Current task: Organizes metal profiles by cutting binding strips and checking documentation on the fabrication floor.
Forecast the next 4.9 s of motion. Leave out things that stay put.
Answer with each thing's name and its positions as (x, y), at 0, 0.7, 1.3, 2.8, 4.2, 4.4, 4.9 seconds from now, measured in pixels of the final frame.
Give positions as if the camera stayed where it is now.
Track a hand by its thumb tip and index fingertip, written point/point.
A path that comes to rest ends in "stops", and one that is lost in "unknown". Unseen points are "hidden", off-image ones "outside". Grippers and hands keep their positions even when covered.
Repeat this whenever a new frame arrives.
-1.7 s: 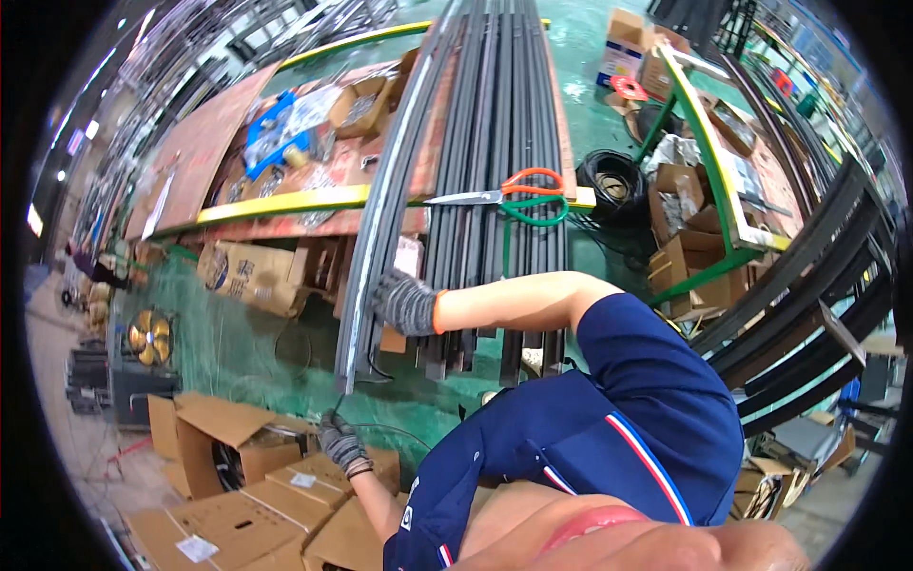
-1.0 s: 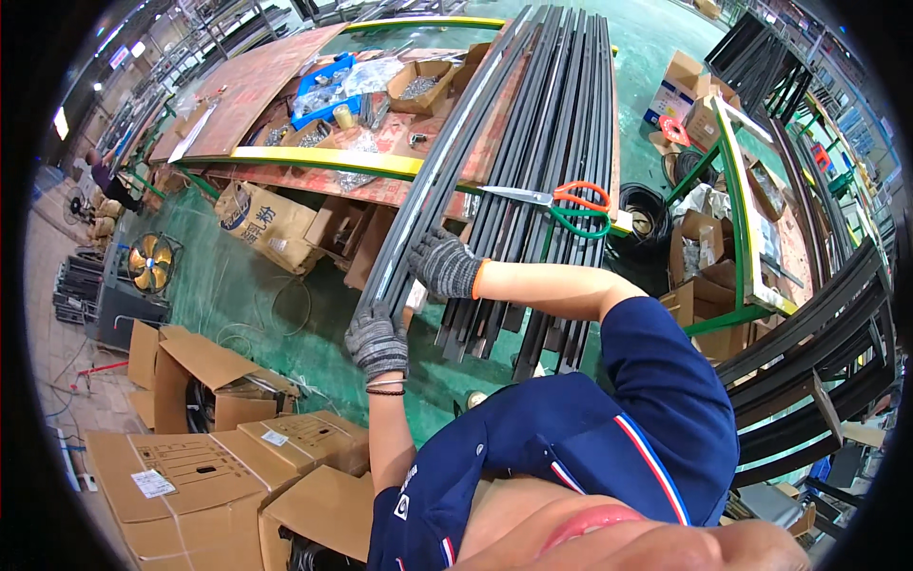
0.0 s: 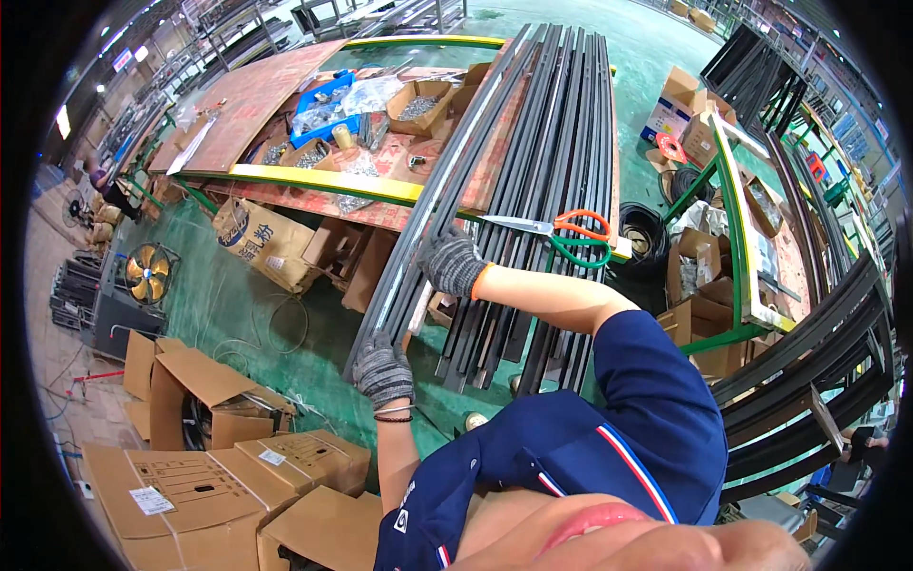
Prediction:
scissors with orange and green handles: (552, 231) (552, 231) (552, 231) (555, 229) (445, 377) (450, 371) (527, 239)
pair of long dark metal profiles: (447, 181) (447, 181) (444, 180) (446, 188) (412, 244) (411, 251) (411, 255)
thin black rubber strip: (435, 425) (427, 421) (424, 422) (426, 424) (433, 482) (429, 478) (422, 468)
left hand: (397, 344)/(381, 332) (393, 343)/(380, 338) (392, 345)/(378, 337) (386, 358)/(376, 351) (393, 344)/(389, 340) (389, 348)/(386, 340) (365, 371)/(362, 363)
right hand: (435, 272)/(431, 263) (430, 265)/(428, 255) (459, 181)/(460, 180) (565, 257)/(556, 231) (455, 380)/(450, 379) (454, 378)/(448, 376) (516, 268)/(518, 250)

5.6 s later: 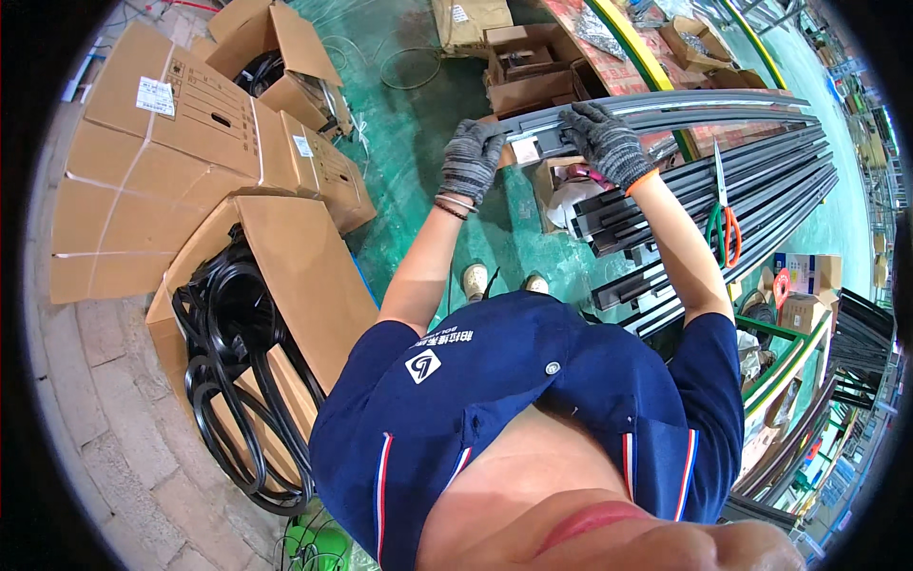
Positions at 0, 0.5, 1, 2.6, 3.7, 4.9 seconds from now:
pair of long dark metal profiles: (659, 110) (659, 108) (656, 107) (670, 108) (698, 112) (687, 114)
thin black rubber strip: (449, 285) (448, 288) hidden (454, 254) (478, 130) (452, 183)
left hand: (499, 138)/(499, 130) (511, 137)/(511, 128) (511, 137)/(509, 127) (510, 137)/(505, 127) (480, 135)/(468, 129) (435, 229)/(436, 210)
right hand: (573, 135)/(565, 115) (575, 135)/(564, 116) (573, 134)/(565, 113) (526, 154)/(527, 129) (549, 129)/(553, 114) (580, 129)/(585, 123)

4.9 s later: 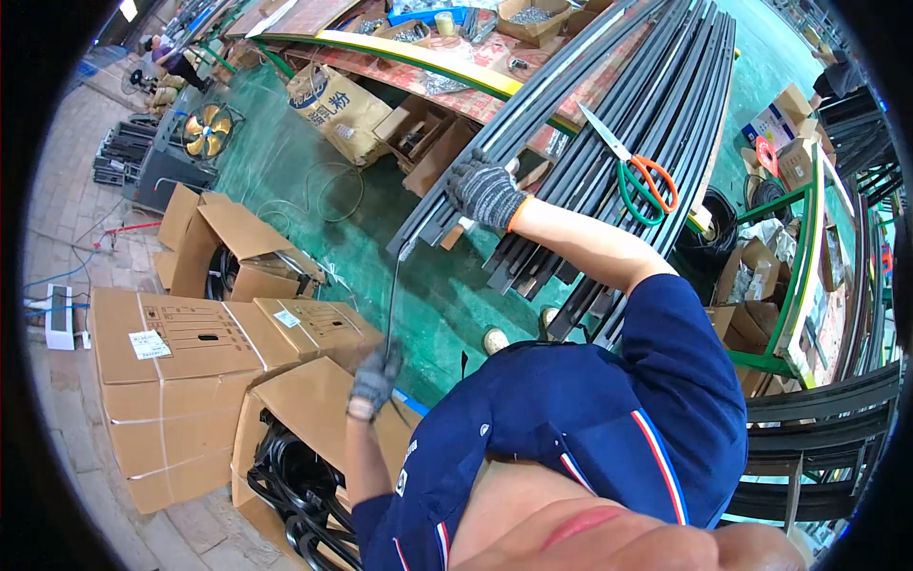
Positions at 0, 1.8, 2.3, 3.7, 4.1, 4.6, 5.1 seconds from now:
pair of long dark metal profiles: (521, 114) (527, 111) (527, 111) (518, 124) (506, 130) (542, 92) (528, 105)
thin black rubber strip: (391, 307) (299, 277) (322, 285) (310, 349) (354, 329) (434, 293) (430, 296)
left hand: (398, 351)/(393, 334) (279, 220)/(270, 203) (331, 386)/(324, 374) (330, 399)/(333, 398) (397, 256)/(365, 242) (427, 222)/(414, 212) (426, 228)/(412, 217)
right hand: (456, 196)/(459, 187) (358, 333)/(293, 260) (359, 191)/(343, 184) (458, 162)/(453, 147) (452, 203)/(455, 188) (510, 131)/(514, 126) (491, 155)/(500, 149)

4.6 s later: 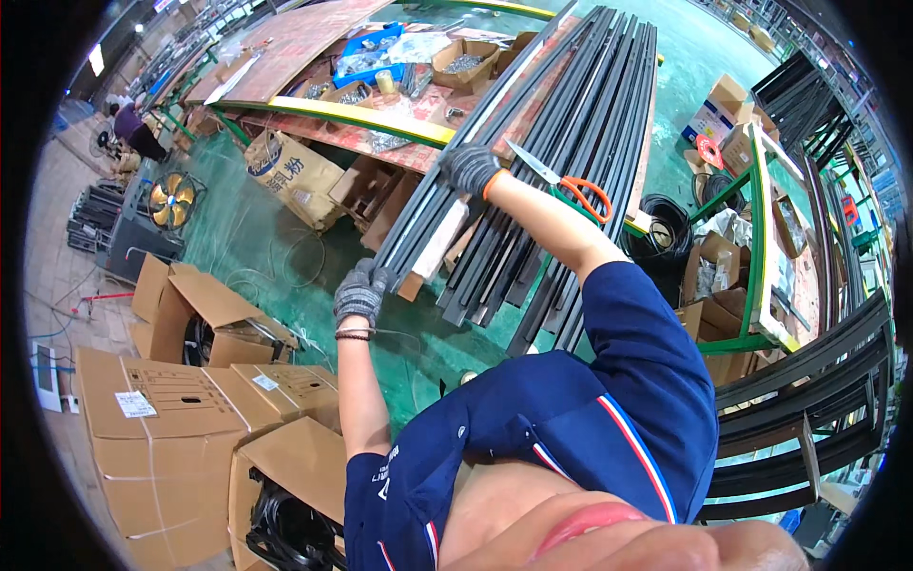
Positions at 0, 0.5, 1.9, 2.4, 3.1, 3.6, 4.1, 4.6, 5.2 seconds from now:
scissors with orange and green handles: (558, 181) (558, 181) (558, 181) (558, 181) (558, 181) (558, 181) (558, 181) (541, 172) (465, 252)
pair of long dark metal profiles: (475, 136) (463, 149) (461, 152) (456, 162) (474, 144) (476, 137) (475, 138) (443, 165) (429, 189)
thin black rubber strip: (399, 335) (396, 338) (399, 368) (398, 373) (410, 344) (413, 340) (408, 343) (400, 361) (395, 401)
left hand: (384, 270)/(372, 263) (384, 275)/(370, 267) (387, 272)/(373, 262) (389, 273)/(374, 264) (386, 279)/(377, 270) (383, 287)/(369, 277) (381, 292)/(367, 282) (369, 321)/(351, 305) (371, 303)/(366, 299)
right hand: (450, 176)/(454, 171) (436, 201)/(444, 194) (426, 195)/(439, 189) (444, 167)/(452, 163) (485, 106)/(491, 106) (502, 84)/(503, 85) (506, 73)/(508, 74) (565, 211)/(564, 183) (511, 273)/(498, 242)

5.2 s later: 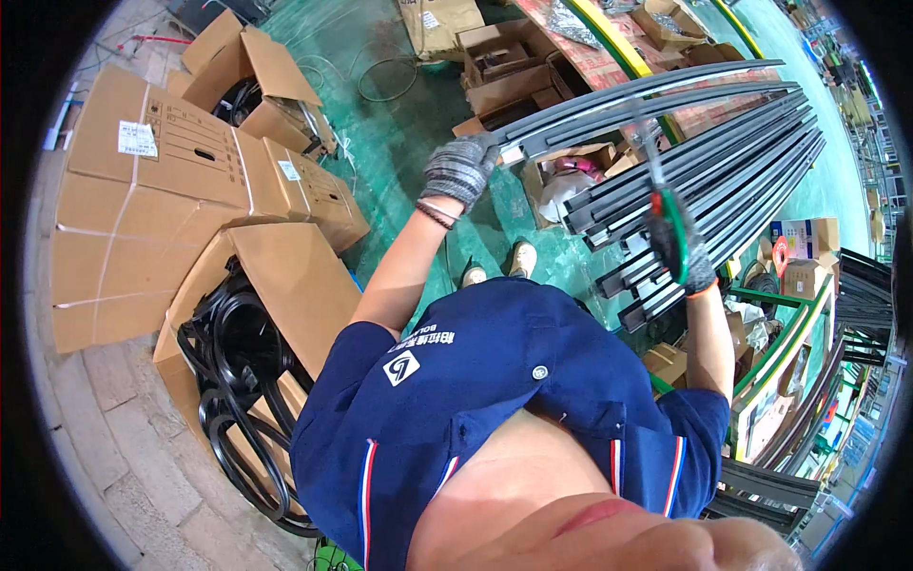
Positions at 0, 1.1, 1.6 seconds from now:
scissors with orange and green handles: (659, 186) (584, 220) (575, 218)
pair of long dark metal profiles: (628, 101) (653, 99) (653, 99)
thin black rubber strip: (448, 261) (459, 247) (453, 242)
left hand: (494, 152)/(489, 145) (494, 141)/(493, 131) (490, 133)/(483, 127)
right hand: (649, 227)/(654, 192) (555, 206)/(549, 231) (542, 199)/(523, 206)

